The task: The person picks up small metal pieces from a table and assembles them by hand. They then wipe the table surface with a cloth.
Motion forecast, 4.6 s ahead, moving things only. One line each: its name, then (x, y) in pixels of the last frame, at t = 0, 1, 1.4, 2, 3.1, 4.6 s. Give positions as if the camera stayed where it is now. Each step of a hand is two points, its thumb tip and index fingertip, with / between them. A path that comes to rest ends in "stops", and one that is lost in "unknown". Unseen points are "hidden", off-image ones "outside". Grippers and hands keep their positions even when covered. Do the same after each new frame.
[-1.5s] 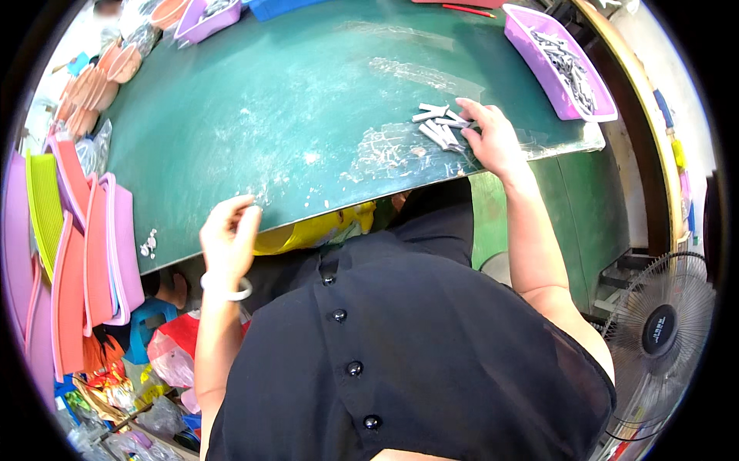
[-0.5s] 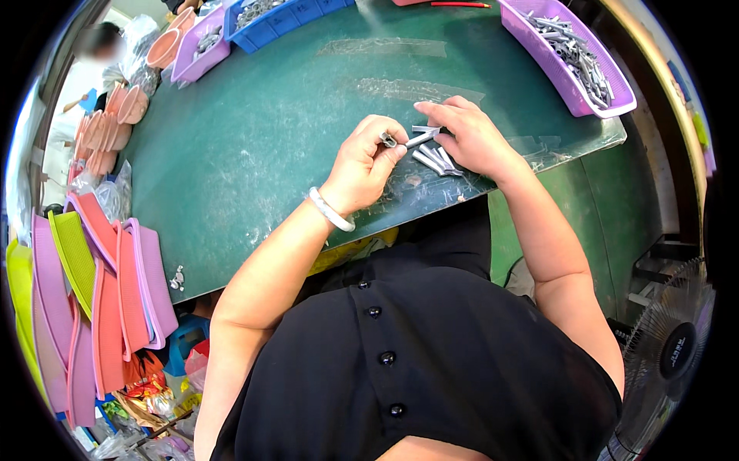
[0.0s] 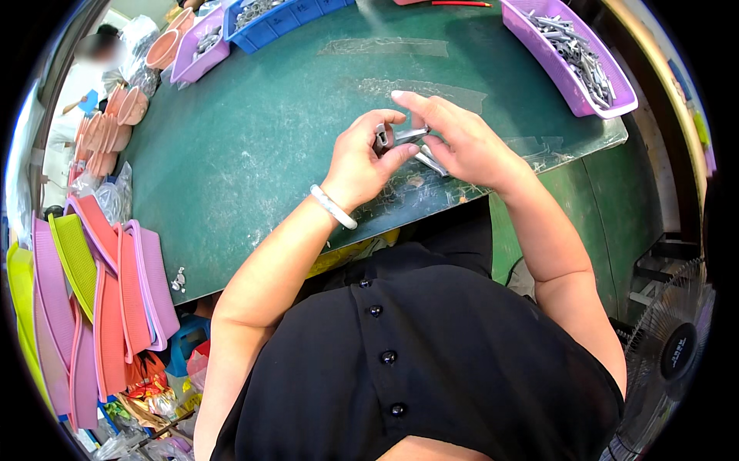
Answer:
bunch of grey metal tubes: (404, 141) (409, 154) (413, 155) (417, 155) (328, 163) (313, 176)
left hand: (410, 149)/(402, 125) (398, 156)/(394, 150) (403, 161)/(400, 137) (415, 160)/(419, 150) (347, 163)/(336, 147) (297, 152)/(324, 146)
right hand: (430, 137)/(398, 95) (449, 167)/(429, 127) (447, 164)/(430, 115) (442, 161)/(423, 102) (417, 163)/(398, 113) (311, 171)/(292, 133)

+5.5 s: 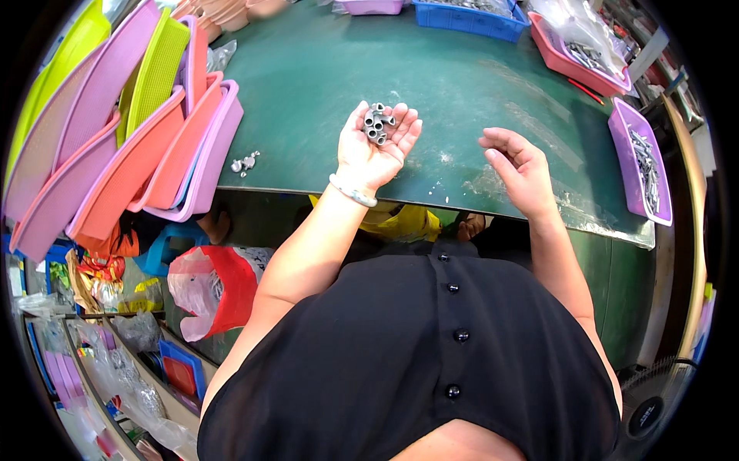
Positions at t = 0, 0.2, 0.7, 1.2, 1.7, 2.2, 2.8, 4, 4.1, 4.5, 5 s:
bunch of grey metal tubes: (376, 123) (303, 170) hidden hidden hidden hidden hidden hidden hidden hidden hidden
yellow woven sack: (398, 221) (398, 221) (398, 221) (398, 221) (386, 226) (355, 232) (297, 243) (359, 247) stops
left hand: (365, 105)/(386, 109) (285, 150)/(304, 157) (185, 282)/(184, 283) (307, 230)/(297, 212) (369, 234)/(348, 224) (309, 198)/(308, 194) (268, 213)/(270, 215) (321, 339)/(309, 329) (334, 335)/(327, 328) (385, 362)/(385, 360) (387, 362)/(388, 358)
right hand: (490, 154)/(485, 133) (502, 168)/(498, 149) (494, 218)/(489, 201) (527, 189)/(528, 176) (530, 184)/(539, 165) (517, 186)/(533, 164) (527, 191)/(537, 167) (534, 185)/(539, 163) (509, 221)/(505, 201) (438, 276)/(436, 268) (430, 265)/(426, 252)

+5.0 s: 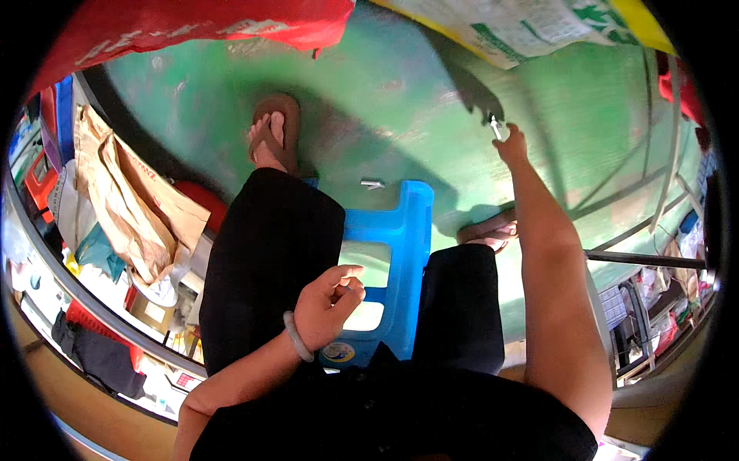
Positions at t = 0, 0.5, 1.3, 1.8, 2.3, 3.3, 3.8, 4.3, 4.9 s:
few grey metal tube pieces: (495, 127) (460, 125) (403, 159) (355, 190) (353, 274) (340, 247) (361, 285) hidden hidden
few grey metal tube pieces: (372, 183) (372, 183) (371, 175) (358, 194) (357, 274) (418, 252) (411, 300) outside hidden
left hand: (357, 293)/(359, 273) (344, 287)/(352, 262) (318, 259)/(327, 243) (317, 250)/(316, 234) (342, 265)/(356, 269) (322, 257)/(335, 244) (359, 277)/(364, 268) (389, 450)/(413, 459) unknown
right hand: (493, 143)/(506, 126) (457, 137)/(455, 131) (367, 188)/(370, 186) (355, 204)/(360, 194) (360, 288)/(360, 269) (407, 262)/(409, 238) (394, 297)/(411, 264) (424, 450)/(517, 449) unknown

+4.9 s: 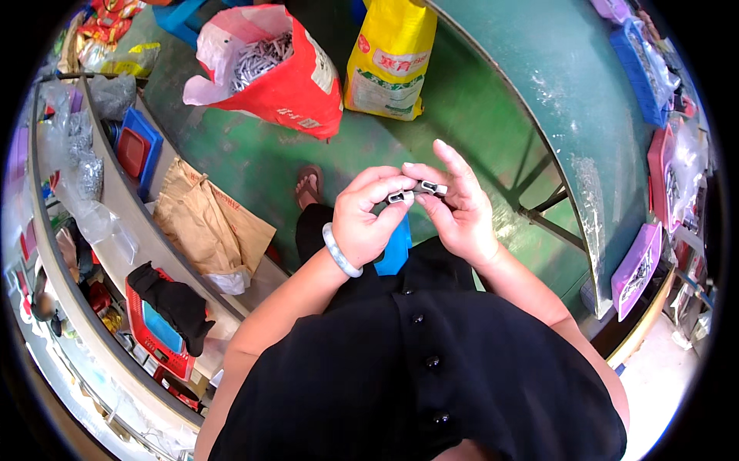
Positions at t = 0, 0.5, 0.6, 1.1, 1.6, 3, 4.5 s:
few grey metal tube pieces: (398, 197) (449, 245) (457, 247) (511, 264) (522, 247) (252, 63) hidden
few grey metal tube pieces: (432, 188) (506, 257) (518, 268) (569, 279) (559, 229) (258, 60) hidden
left hand: (404, 203)/(411, 184) (456, 231)/(485, 220) (464, 234)/(497, 223) (516, 251)/(556, 250) (539, 246)/(562, 236) (241, 50)/(257, 47) (386, 15)/(381, 15)
right hand: (421, 200)/(436, 142) (496, 232)/(571, 189) (511, 237)/(597, 206) (556, 264)/(653, 227) (569, 283)/(675, 254) (562, 190)/(574, 167) (480, 51)/(477, 39)

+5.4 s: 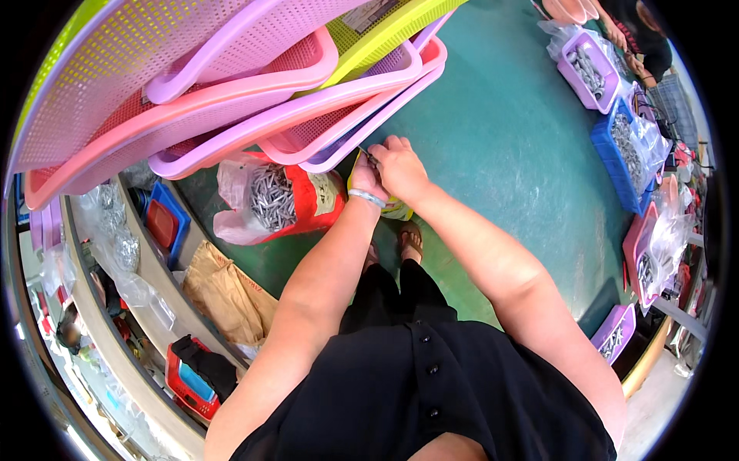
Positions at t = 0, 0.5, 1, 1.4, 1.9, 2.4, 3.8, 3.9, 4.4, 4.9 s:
handful of small metal scraps: (371, 159) (370, 187) (337, 227) (350, 268) (346, 309) (186, 308) (168, 206) (159, 194) (166, 164) (291, 30)
left hand: (363, 147)/(377, 143) (362, 170)/(376, 168) (326, 199)/(342, 205) (320, 236)/(351, 225) (293, 269)/(346, 242) (174, 279)/(198, 263) (173, 193)/(184, 195) (167, 184)/(174, 188) (171, 155)/(174, 160) (295, 26)/(297, 29)
right hand: (382, 165)/(375, 155) (377, 183)/(366, 175) (434, 213)/(429, 204) (379, 272)/(364, 238) (367, 295)/(343, 267) (216, 301)/(194, 268) (175, 209)/(175, 207) (162, 200)/(163, 198) (165, 174)/(167, 169) (231, 245)/(243, 241)

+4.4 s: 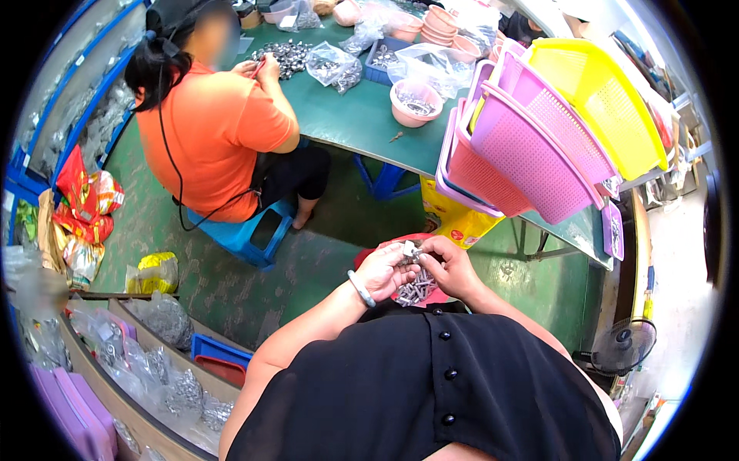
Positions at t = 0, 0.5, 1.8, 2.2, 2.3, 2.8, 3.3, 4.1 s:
handful of small metal scraps: (411, 252) (416, 129) (421, 104) (425, 109) (425, 109) hidden hidden hidden
left hand: (404, 245)/(415, 247) (410, 125)/(416, 127) (412, 95)/(421, 102) (410, 82)/(419, 94) (411, 76)/(423, 88) (377, 132)/(382, 137) (330, 215)/(331, 219) (498, 248)/(495, 250)
right hand: (423, 260)/(423, 254) (478, 289)/(478, 283) (494, 312)/(493, 307) (491, 312)/(490, 308) (491, 313)/(490, 308) (472, 340)/(473, 340) (469, 332)/(469, 333) (513, 382)/(515, 379)

